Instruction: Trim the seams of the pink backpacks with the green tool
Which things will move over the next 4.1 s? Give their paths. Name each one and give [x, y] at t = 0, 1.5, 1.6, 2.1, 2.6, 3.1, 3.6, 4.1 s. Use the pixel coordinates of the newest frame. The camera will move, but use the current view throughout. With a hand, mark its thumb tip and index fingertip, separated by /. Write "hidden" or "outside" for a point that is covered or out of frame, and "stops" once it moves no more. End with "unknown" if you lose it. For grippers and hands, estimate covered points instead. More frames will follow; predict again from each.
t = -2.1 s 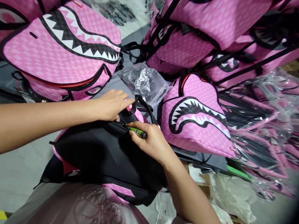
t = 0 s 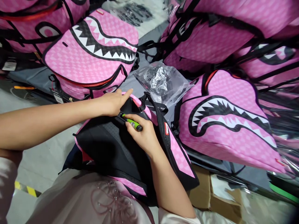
green trimming tool: [132, 123] [130, 121] [134, 123] [134, 122] [133, 122] [133, 118] [177, 105] [171, 95]
pink shark backpack: [128, 152] [128, 149] [128, 149] [129, 150] [129, 149] [123, 147] [123, 145] [123, 140]
left hand: [119, 111]/[132, 90] [119, 110]/[132, 90] [119, 110]/[131, 90] [119, 110]/[132, 90] [119, 109]/[132, 89] [119, 107]/[130, 89] [119, 106]/[130, 89] [118, 105]/[130, 89]
right hand: [129, 124]/[124, 118] [129, 123]/[123, 119] [129, 124]/[124, 119] [129, 123]/[125, 117] [130, 122]/[126, 117] [130, 115]/[129, 115] [172, 93]/[172, 93] [165, 97]/[167, 96]

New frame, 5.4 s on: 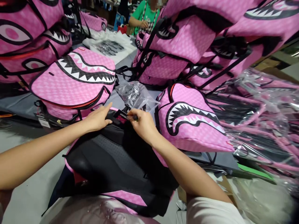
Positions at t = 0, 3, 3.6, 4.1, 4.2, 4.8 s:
green trimming tool: [134, 117] [229, 204] [195, 172] [176, 175] [167, 169] [132, 145]
pink shark backpack: [119, 165] [220, 118] [222, 108] stops
pink shark backpack: [75, 84] [75, 84] [85, 86] [73, 77] [75, 89] [96, 146]
left hand: [111, 121]/[112, 104] [260, 167]/[266, 163] [106, 110]/[96, 95] [46, 70]/[38, 66] [20, 84]/[22, 87] [82, 143]/[81, 129]
right hand: [131, 118]/[127, 117] [221, 170]/[213, 167] [185, 165]/[179, 160] [158, 158]/[155, 152] [150, 154]/[148, 147] [109, 149]/[100, 143]

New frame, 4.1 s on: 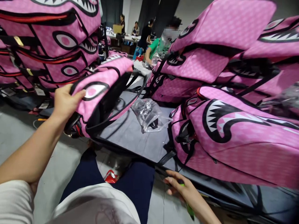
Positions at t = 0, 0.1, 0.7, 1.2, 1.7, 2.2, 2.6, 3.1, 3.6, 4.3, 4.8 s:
green trimming tool: [188, 204] [177, 193] [137, 155] [144, 152] [165, 178] [161, 175] [163, 159] [154, 148] [156, 145] [155, 141] [157, 139]
pink shark backpack: [98, 96] [98, 105] [106, 150] [112, 144] [123, 163] [123, 161] [124, 150] [121, 144] [121, 142] [121, 139] [122, 138]
left hand: [85, 93]/[80, 91] [71, 100]/[70, 102] [96, 146]/[97, 134] [128, 138]/[131, 131] [153, 138]/[147, 132] [147, 143]/[144, 132] [142, 144]/[142, 133] [141, 143]/[142, 136] [142, 143]/[141, 140] stops
right hand: [166, 178]/[165, 173] [157, 171]/[156, 165] [116, 155]/[110, 148] [140, 151]/[145, 150] [150, 169]/[153, 169] [153, 169]/[156, 169] [165, 144]/[161, 144] [145, 142]/[148, 144] [150, 137]/[148, 144] [150, 134]/[149, 142] [150, 134]/[149, 141]

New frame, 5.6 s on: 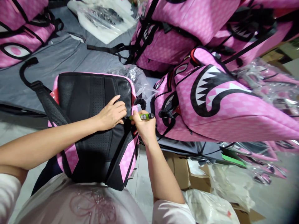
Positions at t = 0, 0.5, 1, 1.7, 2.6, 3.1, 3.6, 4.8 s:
green trimming tool: [142, 116] [123, 170] [183, 206] [153, 147] [125, 156] [128, 156] [128, 152] [127, 133]
pink shark backpack: [95, 129] [91, 139] [114, 188] [107, 171] [106, 160] [107, 161] [105, 161] [102, 157]
left hand: [126, 121]/[123, 117] [118, 116]/[110, 102] [132, 135]/[116, 122] [121, 135]/[120, 136] [108, 122]/[125, 91] [110, 131]/[133, 103] [110, 130]/[135, 108] [114, 122]/[125, 99]
right hand: [132, 111]/[132, 119] [107, 165]/[108, 144] [156, 176]/[167, 176] [143, 138]/[143, 140] [115, 152]/[122, 135] [118, 151]/[125, 139] [118, 146]/[124, 137] [121, 136]/[118, 133]

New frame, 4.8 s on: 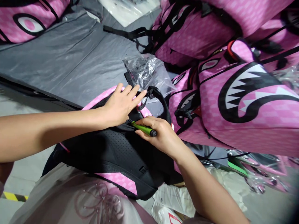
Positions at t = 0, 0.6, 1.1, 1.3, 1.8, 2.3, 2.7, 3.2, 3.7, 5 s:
green trimming tool: [144, 129] [143, 130] [142, 128] [141, 127] [140, 126] [142, 126] [138, 125] [134, 136] [135, 134] [121, 124]
pink shark backpack: [114, 148] [114, 147] [113, 146] [112, 146] [112, 146] [112, 145] [110, 147] [125, 157] [129, 158] [122, 153]
left hand: [129, 115]/[145, 91] [129, 116]/[155, 93] [133, 110]/[152, 92] [133, 110]/[152, 92] [134, 108]/[151, 92] [132, 109]/[150, 92] [131, 111]/[151, 92] [110, 120]/[139, 90] [110, 112]/[137, 92] [108, 107]/[122, 83]
right hand: [137, 131]/[134, 127] [136, 130]/[132, 127] [134, 128]/[131, 126] [134, 127]/[131, 125] [133, 128]/[131, 126] [134, 127]/[133, 126] [133, 126]/[131, 124] [126, 133]/[125, 134] [130, 132]/[129, 132] [114, 123]/[113, 119]

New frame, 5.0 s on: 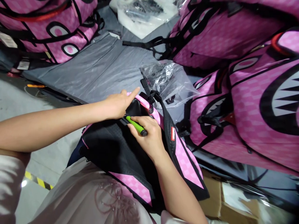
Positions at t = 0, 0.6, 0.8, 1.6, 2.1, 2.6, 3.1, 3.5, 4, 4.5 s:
green trimming tool: [136, 126] [140, 127] [138, 126] [137, 126] [135, 124] [192, 99] [195, 98] [198, 98] [151, 113] hidden
pink shark backpack: [135, 156] [134, 154] [135, 154] [135, 154] [133, 153] [129, 150] [131, 146] [135, 151] [129, 158] [130, 157]
small black and pink tag: hidden hidden hidden hidden hidden hidden hidden [185, 100] [136, 111] hidden
left hand: [124, 110]/[139, 88] [124, 111]/[138, 89] [125, 111]/[139, 89] [124, 110]/[138, 89] [124, 110]/[138, 89] [125, 108]/[137, 88] [125, 105]/[137, 87] [127, 109]/[138, 87] [129, 109]/[135, 83] [118, 121]/[117, 98]
right hand: [129, 124]/[129, 121] [132, 126]/[130, 120] [132, 126]/[128, 120] [131, 125]/[130, 120] [130, 124]/[128, 120] [188, 99]/[186, 96] unknown

